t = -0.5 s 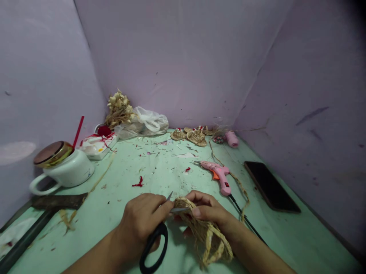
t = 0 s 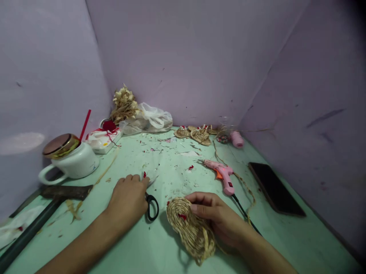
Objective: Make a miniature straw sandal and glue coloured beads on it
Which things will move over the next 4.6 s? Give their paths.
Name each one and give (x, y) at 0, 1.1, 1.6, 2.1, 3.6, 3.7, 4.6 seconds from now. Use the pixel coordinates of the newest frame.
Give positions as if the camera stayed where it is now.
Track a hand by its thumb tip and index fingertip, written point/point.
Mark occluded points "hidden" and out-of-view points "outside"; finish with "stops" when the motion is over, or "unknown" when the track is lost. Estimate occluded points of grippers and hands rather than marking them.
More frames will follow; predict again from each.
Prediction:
black-handled scissors: (144, 190) (159, 204) (164, 228) (157, 213) (164, 224) (166, 224) (159, 208)
woven straw sandal sole: (190, 228) (193, 245) (193, 248) (191, 240) (191, 230) (189, 226) (194, 228)
left hand: (141, 191)/(148, 185) (182, 218)/(180, 199) (179, 222)/(178, 235) (162, 213)/(167, 213) (152, 236)/(167, 226) (156, 230)/(168, 224) (160, 213)/(168, 207)
right hand: (189, 209)/(183, 203) (184, 221)/(183, 210) (186, 220)/(183, 229) (191, 220)/(186, 226) (192, 220)/(187, 222) (190, 217)/(185, 217) (190, 207)/(190, 209)

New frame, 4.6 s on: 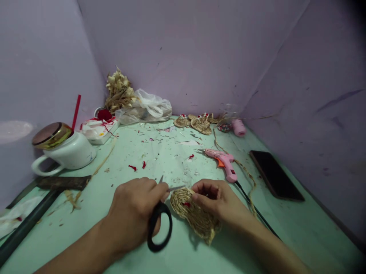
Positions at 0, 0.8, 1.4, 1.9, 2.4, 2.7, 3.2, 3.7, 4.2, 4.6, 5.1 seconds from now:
black-handled scissors: (159, 196) (160, 198) (158, 198) (155, 194) (158, 199) (164, 204) (165, 205) (168, 205) (168, 204) (160, 201) (167, 199)
woven straw sandal sole: (194, 214) (188, 209) (188, 204) (186, 202) (183, 194) (181, 197) (181, 198) (183, 202) (188, 203) (191, 194) (193, 188)
left hand: (160, 201)/(168, 195) (179, 199)/(178, 205) (172, 197)/(175, 202) (170, 192)/(172, 196) (174, 195)/(176, 201) (178, 199)/(181, 208) (181, 202)/(184, 210) (180, 206)/(183, 210) (180, 205)/(185, 211) (173, 197)/(170, 203) (181, 198)/(176, 203)
right hand: (191, 195)/(190, 196) (189, 201)/(185, 190) (205, 191)/(193, 192) (207, 192)/(197, 192) (192, 202)/(185, 196) (189, 200)/(182, 201) (190, 196)/(190, 201) (190, 198)/(185, 202) (194, 198)/(184, 194) (198, 189)/(190, 186) (195, 185)/(191, 185)

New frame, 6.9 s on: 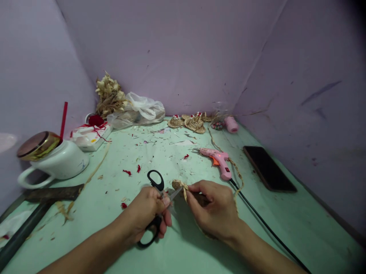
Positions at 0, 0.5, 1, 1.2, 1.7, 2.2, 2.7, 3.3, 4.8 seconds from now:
right hand: (189, 192)/(187, 193) (190, 188)/(193, 193) (191, 186)/(193, 191) (191, 186)/(193, 191) (193, 187)/(191, 192) (188, 195)/(191, 199) (195, 183)/(198, 189) (192, 186)/(193, 192) (192, 186)/(194, 192)

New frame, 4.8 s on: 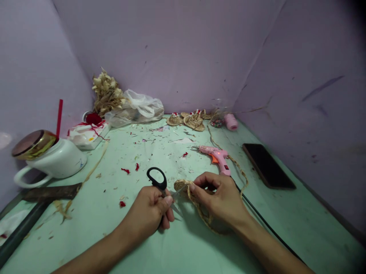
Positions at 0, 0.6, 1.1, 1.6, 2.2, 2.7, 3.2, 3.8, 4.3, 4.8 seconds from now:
black-handled scissors: (165, 196) (165, 194) (168, 196) (139, 171) (136, 175) stops
woven straw sandal sole: (187, 190) (185, 190) (188, 191) (190, 189) (172, 229) (171, 222) (171, 214) (170, 214) (174, 186) (174, 181)
long braided straw cord: (246, 182) (246, 182) (244, 182) (245, 183) (243, 183) (244, 183) (239, 182) (237, 183) (238, 174) (238, 181)
left hand: (176, 196)/(174, 220) (172, 196)/(170, 215) (171, 199)/(172, 211) (135, 175)/(140, 174) (177, 220)/(175, 226) (179, 212)/(170, 211) (175, 193)/(175, 199) (174, 188)/(169, 200) (167, 185)/(161, 186) (169, 186)/(163, 187)
right hand: (190, 184)/(192, 190) (190, 187)/(192, 192) (187, 193)/(192, 194) (191, 186)/(196, 191) (176, 238)/(178, 227) (176, 214)/(176, 215) (178, 205)/(178, 209) (177, 203)/(178, 208) (208, 174)/(201, 181) (185, 192)/(191, 212)

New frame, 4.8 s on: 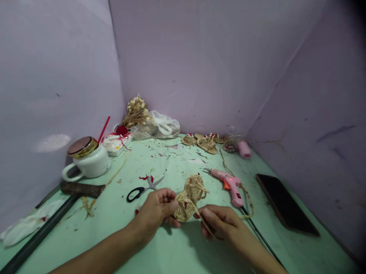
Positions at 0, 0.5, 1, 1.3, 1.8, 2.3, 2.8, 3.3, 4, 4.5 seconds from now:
woven straw sandal sole: (189, 198) (194, 207) (200, 210) (196, 202) (197, 201) (193, 196) (193, 195) (189, 194) (189, 191) (191, 193)
long braided straw cord: (252, 209) (248, 209) (256, 213) (259, 216) (262, 216) (262, 216) (264, 217) (257, 214) (253, 207) (252, 206)
left hand: (186, 202)/(179, 202) (191, 208)/(182, 211) (191, 218)/(187, 218) (187, 214)/(185, 215) (188, 219)/(187, 220) (184, 210)/(183, 212) (186, 209)/(184, 209) (186, 202)/(180, 202) (183, 197)/(181, 196) (186, 201)/(183, 199)
right hand: (199, 210)/(204, 233) (200, 216)/(202, 228) (191, 226)/(191, 242) (193, 217)/(193, 235) (191, 221)/(192, 235) (195, 216)/(198, 234) (199, 212)/(194, 218) (201, 211)/(200, 227) (208, 208)/(203, 212) (204, 208)/(201, 211)

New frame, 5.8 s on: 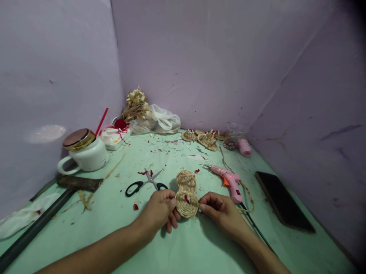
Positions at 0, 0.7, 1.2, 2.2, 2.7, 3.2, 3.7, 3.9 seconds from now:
left hand: (179, 200)/(180, 205) (177, 189)/(179, 204) (179, 202)/(180, 203) (185, 201)/(182, 205) (184, 205)/(183, 206) (175, 193)/(174, 188) (187, 209)/(192, 215) (187, 209)/(192, 216)
right hand: (198, 206)/(201, 208) (198, 209)/(195, 206) (199, 211)/(195, 206) (202, 211)/(204, 209) (203, 207)/(204, 206) (199, 210)/(201, 209) (196, 215)/(192, 219) (199, 215)/(196, 219)

